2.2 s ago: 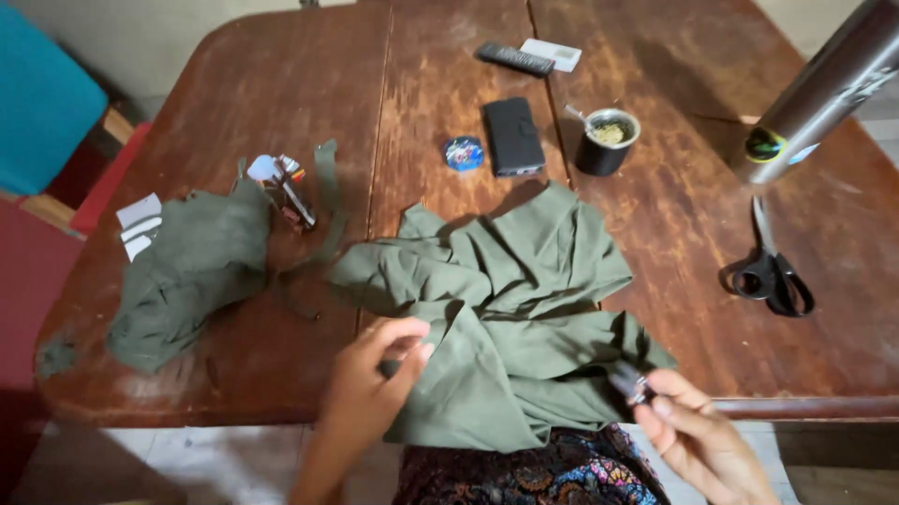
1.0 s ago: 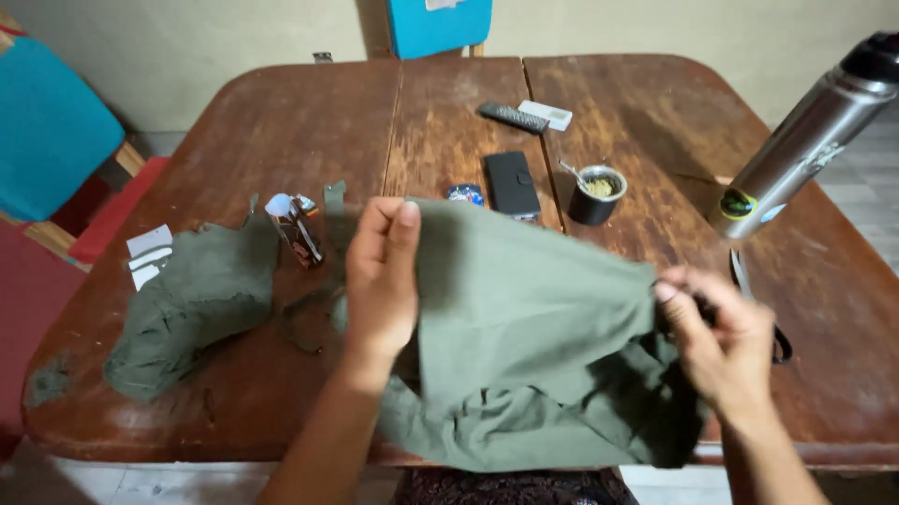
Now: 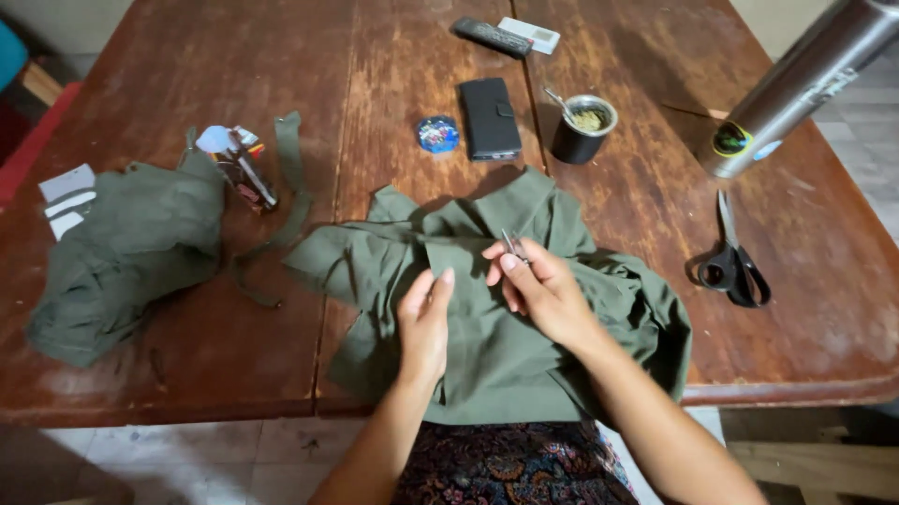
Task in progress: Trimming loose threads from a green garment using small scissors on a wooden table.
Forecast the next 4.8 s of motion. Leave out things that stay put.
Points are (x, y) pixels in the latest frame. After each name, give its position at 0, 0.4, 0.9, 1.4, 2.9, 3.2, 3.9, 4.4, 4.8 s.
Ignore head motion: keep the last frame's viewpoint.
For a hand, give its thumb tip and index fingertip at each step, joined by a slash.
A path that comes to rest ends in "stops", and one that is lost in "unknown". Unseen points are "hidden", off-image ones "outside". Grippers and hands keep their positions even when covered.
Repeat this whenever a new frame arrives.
olive green garment: (499, 309) (496, 294) (494, 286) stops
small thread snips: (515, 251) (525, 267) (483, 290) (482, 303) stops
left hand: (454, 271)/(439, 265) (459, 281)/(451, 258) (458, 291)/(447, 281) stops
right hand: (508, 258)/(488, 261) (523, 274)/(502, 281) (485, 292)/(476, 318) (472, 301)/(477, 325) stops

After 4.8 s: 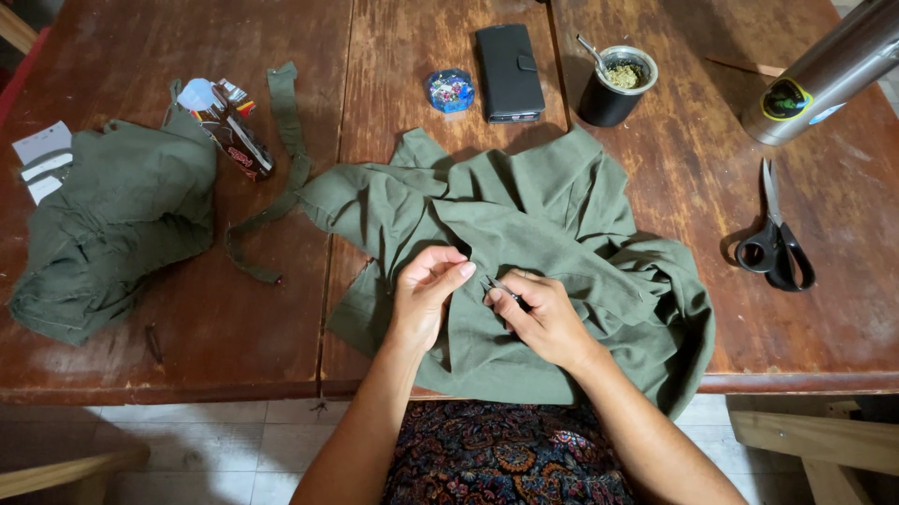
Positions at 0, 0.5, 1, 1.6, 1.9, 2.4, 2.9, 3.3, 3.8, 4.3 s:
small thread snips: (503, 289) (502, 287) (504, 286) (505, 285) (504, 285) (504, 285) (505, 288) (504, 285) (530, 275) (560, 258)
left hand: (471, 265)/(462, 254) (474, 266)/(465, 253) (481, 275)/(467, 252) (479, 272)/(464, 248) (479, 272)/(464, 248) (478, 271)/(463, 247) (477, 271)/(462, 247) (477, 271)/(462, 247) (484, 283)/(474, 251) (577, 316)/(581, 327)
right hand: (490, 288)/(496, 313) (491, 289)/(496, 314) (495, 289)/(495, 315) (495, 288)/(496, 314) (494, 289)/(497, 314) (495, 288)/(496, 314) (492, 288)/(497, 313) (494, 288)/(496, 314) (533, 279)/(518, 297) (561, 234)/(543, 256)

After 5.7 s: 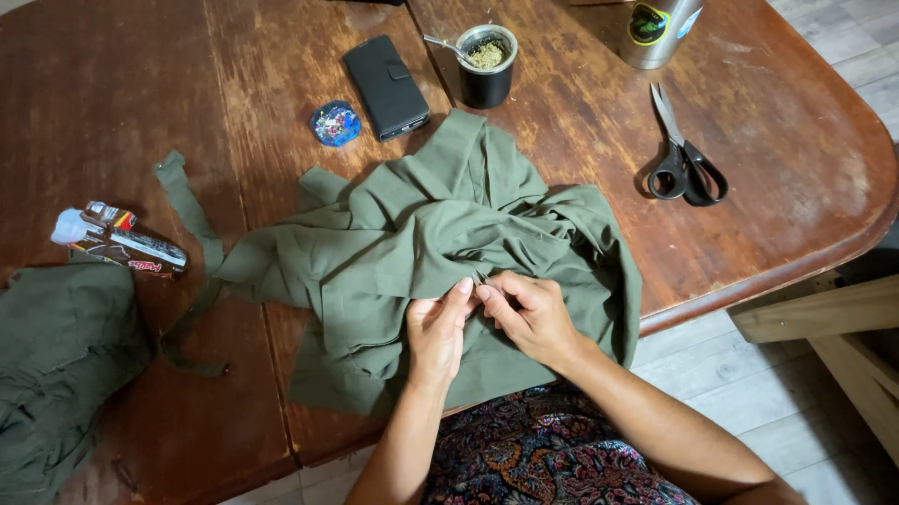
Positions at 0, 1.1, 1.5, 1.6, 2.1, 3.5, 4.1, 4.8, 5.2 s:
small thread snips: (486, 282) (486, 281) (484, 280) (484, 279) (483, 281) (520, 256) (481, 282) stops
left hand: (470, 286)/(466, 270) (468, 286)/(469, 276) (468, 287)/(469, 279) (468, 287)/(469, 278) (468, 287)/(469, 279) (470, 287)/(474, 280) (467, 286)/(473, 289) stops
right hand: (481, 285)/(484, 307) (479, 286)/(483, 315) (479, 284)/(483, 313) (479, 284)/(483, 313) (478, 286)/(484, 314) (519, 256)/(504, 275) (472, 288)/(478, 313) stops

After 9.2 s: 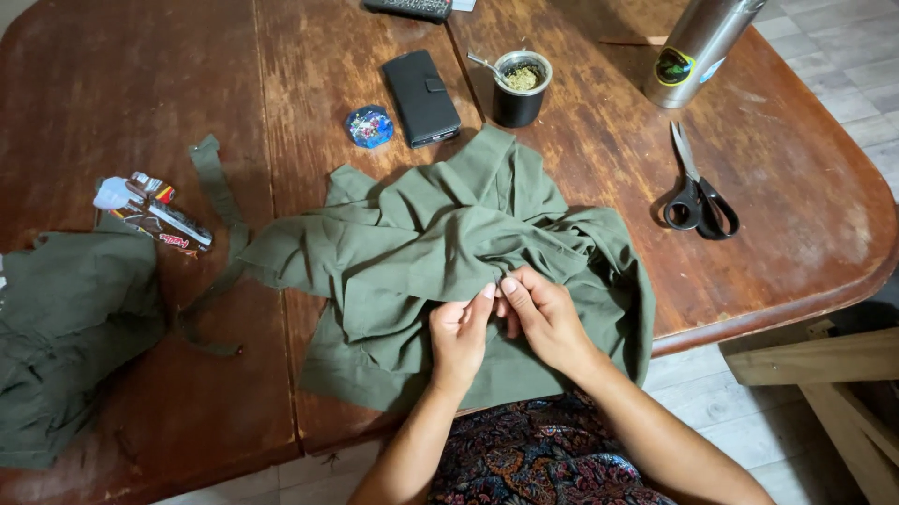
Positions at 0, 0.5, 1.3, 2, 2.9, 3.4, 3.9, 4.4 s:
olive green garment: (473, 262) (467, 270) (453, 276) (462, 274) stops
small thread snips: (507, 279) (526, 299) (559, 283) (524, 300) (556, 307) (519, 328) stops
left hand: (485, 300)/(490, 297) (504, 297)/(500, 310) (497, 299)/(498, 315) (468, 298)/(462, 280) (484, 322)/(475, 313) (497, 325)/(488, 311) stops
right hand: (508, 281)/(498, 305) (505, 291)/(517, 311) (546, 253)/(540, 282) (490, 312)/(502, 306) (543, 322)/(536, 332) (510, 342)/(517, 355) stops

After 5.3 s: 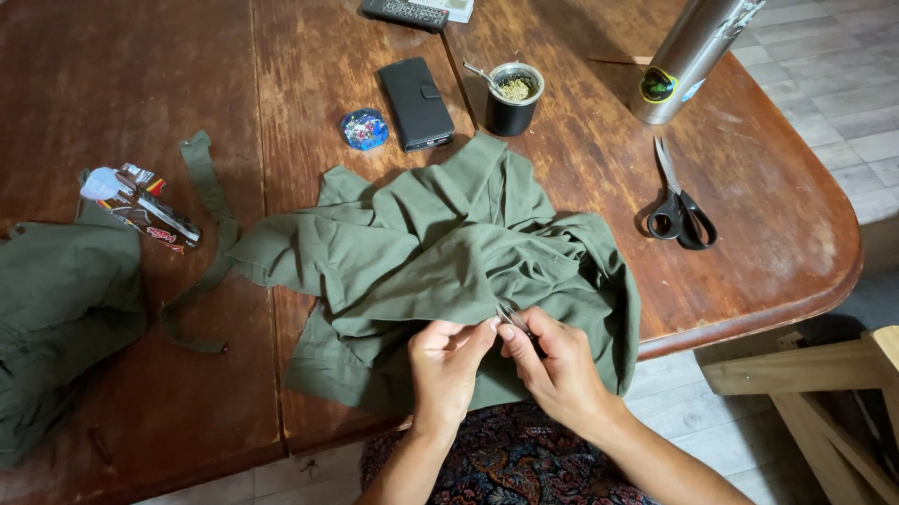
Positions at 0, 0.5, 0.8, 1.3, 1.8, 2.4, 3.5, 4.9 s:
small thread snips: (513, 320) (515, 317) (530, 314) (530, 309) (530, 305) (532, 313) (539, 331) (534, 329)
left hand: (495, 324)/(492, 320) (497, 323)/(487, 355) (499, 328)/(486, 355) (487, 311)/(479, 345) (482, 315)/(468, 330) (449, 283)/(443, 311) (510, 326)/(512, 339) (507, 325)/(507, 335)
right hand: (505, 332)/(507, 347) (509, 327)/(509, 346) (509, 314)/(522, 341) (519, 368)/(526, 368) (503, 325)/(509, 305) (500, 329)/(512, 328) (531, 339)/(529, 359) (527, 337)/(517, 354)

